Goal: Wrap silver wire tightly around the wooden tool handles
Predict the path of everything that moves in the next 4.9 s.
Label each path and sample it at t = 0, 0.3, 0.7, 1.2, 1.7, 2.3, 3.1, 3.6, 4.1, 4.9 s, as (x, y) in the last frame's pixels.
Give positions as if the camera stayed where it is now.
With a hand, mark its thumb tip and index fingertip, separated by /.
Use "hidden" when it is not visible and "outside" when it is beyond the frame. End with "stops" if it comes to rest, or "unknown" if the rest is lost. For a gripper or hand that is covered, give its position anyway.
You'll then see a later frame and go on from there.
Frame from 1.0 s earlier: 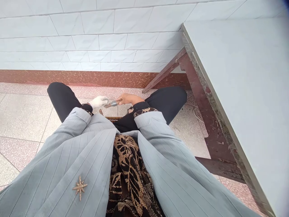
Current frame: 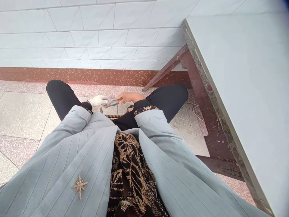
bent wooden handle with silver wire coil: (117, 102) (117, 103) (119, 94) (116, 96) (116, 89) (119, 92) (119, 100) (114, 90) (114, 89) (121, 84)
thin dark brown wooden stick: (101, 109) (100, 109) (104, 109) (101, 103) (103, 106) (105, 108) (103, 108) (104, 103) (107, 107) (100, 109)
left hand: (107, 102)/(108, 103) (108, 102)/(109, 102) (109, 102)/(109, 104) (108, 98)/(107, 99) (107, 100)/(107, 99) (105, 103)/(109, 101) (107, 100)/(108, 101) (103, 94)/(105, 89) (108, 105)/(109, 103) (108, 98)/(109, 100)
right hand: (120, 104)/(115, 102) (120, 106)/(114, 105) (117, 96)/(116, 92) (117, 99)/(111, 96) (116, 93)/(111, 87) (120, 94)/(117, 91) (122, 101)/(116, 100) (114, 94)/(108, 88) (113, 93)/(108, 87) (121, 87)/(118, 83)

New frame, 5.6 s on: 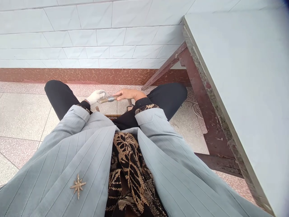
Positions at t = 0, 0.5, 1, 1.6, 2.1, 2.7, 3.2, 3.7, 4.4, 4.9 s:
bent wooden handle with silver wire coil: (115, 98) (117, 95) (116, 98) (116, 84) (130, 83) (130, 97) (142, 82) (136, 94) (144, 83) (137, 100)
thin dark brown wooden stick: (98, 108) (103, 110) (101, 109) (100, 108) (102, 105) (109, 104) (111, 111) (107, 104) (108, 107) (109, 110)
left hand: (105, 94)/(105, 95) (109, 101)/(109, 103) (107, 95)/(107, 97) (107, 96)/(107, 98) (114, 92)/(113, 94) (115, 83)/(118, 86) (124, 102)/(123, 105) (119, 88)/(120, 90) (124, 103)/(123, 106) (122, 89)/(123, 91)
right hand: (117, 100)/(111, 98) (119, 97)/(117, 96) (118, 101)/(112, 99) (117, 87)/(115, 83) (132, 88)/(130, 82) (131, 101)/(121, 94) (140, 88)/(137, 82) (137, 99)/(133, 96) (143, 89)/(140, 84) (138, 105)/(132, 102)

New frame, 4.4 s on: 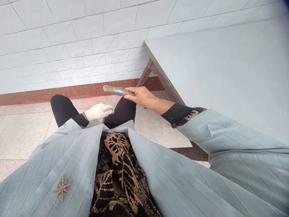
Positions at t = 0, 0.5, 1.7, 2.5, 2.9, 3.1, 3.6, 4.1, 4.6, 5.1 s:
bent wooden handle with silver wire coil: (125, 92) (121, 107) (119, 100) (122, 106) (125, 87) (124, 94) (123, 106) (124, 94) (124, 98) (123, 93)
left hand: (112, 111)/(112, 114) (107, 98)/(109, 101) (108, 102)/(109, 105) (108, 102)/(109, 104) (111, 109)/(112, 113) (112, 111)/(113, 115) (108, 102)/(110, 105) (114, 111)/(114, 115) (112, 108)/(112, 112) (112, 108)/(112, 113)
right hand: (124, 97)/(122, 94) (123, 111)/(118, 109) (120, 105)/(115, 101) (124, 109)/(120, 107) (124, 94)/(120, 91) (125, 97)/(123, 94) (124, 109)/(119, 108) (123, 98)/(120, 95) (124, 103)/(121, 100) (121, 100)/(117, 97)

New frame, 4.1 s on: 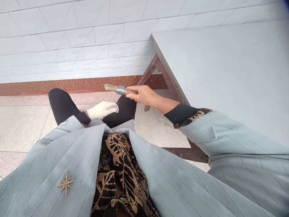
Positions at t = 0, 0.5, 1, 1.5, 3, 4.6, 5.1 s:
bent wooden handle with silver wire coil: (127, 92) (126, 96) (126, 91) (126, 109) (128, 89) (125, 106) (126, 92)
thin dark brown wooden stick: hidden hidden hidden hidden hidden (99, 114) (113, 112)
left hand: (116, 109)/(116, 113) (114, 107)/(114, 110) (114, 107)/(114, 111) (112, 105)/(112, 107) (114, 108)/(114, 112) (111, 103)/(112, 105) (111, 116)/(120, 107)
right hand: (126, 96)/(122, 93) (126, 101)/(124, 98) (124, 98)/(119, 95) (128, 112)/(124, 112) (124, 94)/(124, 92) (126, 111)/(120, 110) (125, 98)/(120, 96)

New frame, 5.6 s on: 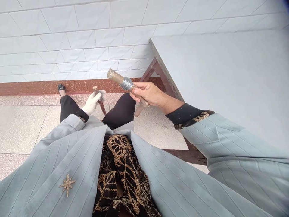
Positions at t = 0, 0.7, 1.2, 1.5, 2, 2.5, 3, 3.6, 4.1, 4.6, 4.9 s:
bent wooden handle with silver wire coil: (131, 87) (131, 89) (127, 97) (129, 90) (123, 99) (127, 94) (127, 112) (128, 95) (126, 92) (128, 97) (127, 109)
thin dark brown wooden stick: (100, 102) (97, 101) (97, 101) (96, 98) (105, 111) (104, 111) (104, 110) (104, 111) (104, 112) (102, 116) (100, 113)
left hand: (101, 92)/(104, 92) (95, 88)/(98, 91) (96, 91)/(99, 91) (101, 99)/(101, 93) (114, 103)/(115, 107) (116, 110)/(117, 114) (111, 102)/(110, 105) (113, 111)/(115, 115) (112, 104)/(113, 108) (114, 106)/(114, 109) (111, 102)/(112, 104)
right hand: (128, 92)/(129, 93) (128, 93)/(128, 95) (124, 104)/(121, 104) (126, 94)/(126, 95) (121, 105)/(119, 105) (124, 99)/(123, 95) (128, 116)/(122, 117) (127, 98)/(124, 94) (125, 98)/(119, 97) (128, 102)/(124, 97) (129, 113)/(125, 113)

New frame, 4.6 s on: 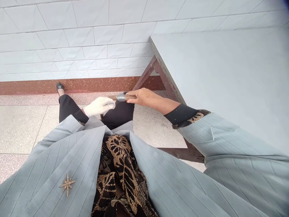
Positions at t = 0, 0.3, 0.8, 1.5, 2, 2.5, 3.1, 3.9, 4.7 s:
bent wooden handle with silver wire coil: (127, 97) (126, 109) (129, 88) (128, 92) (127, 97) (125, 102) (130, 85) (130, 115) (131, 89)
thin dark brown wooden stick: (102, 116) (100, 113) (103, 113) (110, 118) (105, 111) (97, 108) (102, 116) (110, 110) (115, 107)
left hand: (113, 106)/(113, 109) (110, 102)/(111, 104) (111, 109)/(113, 107) (116, 113)/(113, 117) (110, 107)/(115, 110) (103, 92)/(102, 86) (114, 110)/(114, 113) (114, 111)/(112, 115) (108, 117)/(117, 111)
right hand: (128, 101)/(124, 97) (128, 112)/(124, 113) (126, 93)/(124, 94) (128, 97)/(126, 94) (128, 103)/(120, 102) (127, 107)/(118, 104) (126, 88)/(128, 90) (132, 119)/(132, 118) (133, 91)/(132, 94)

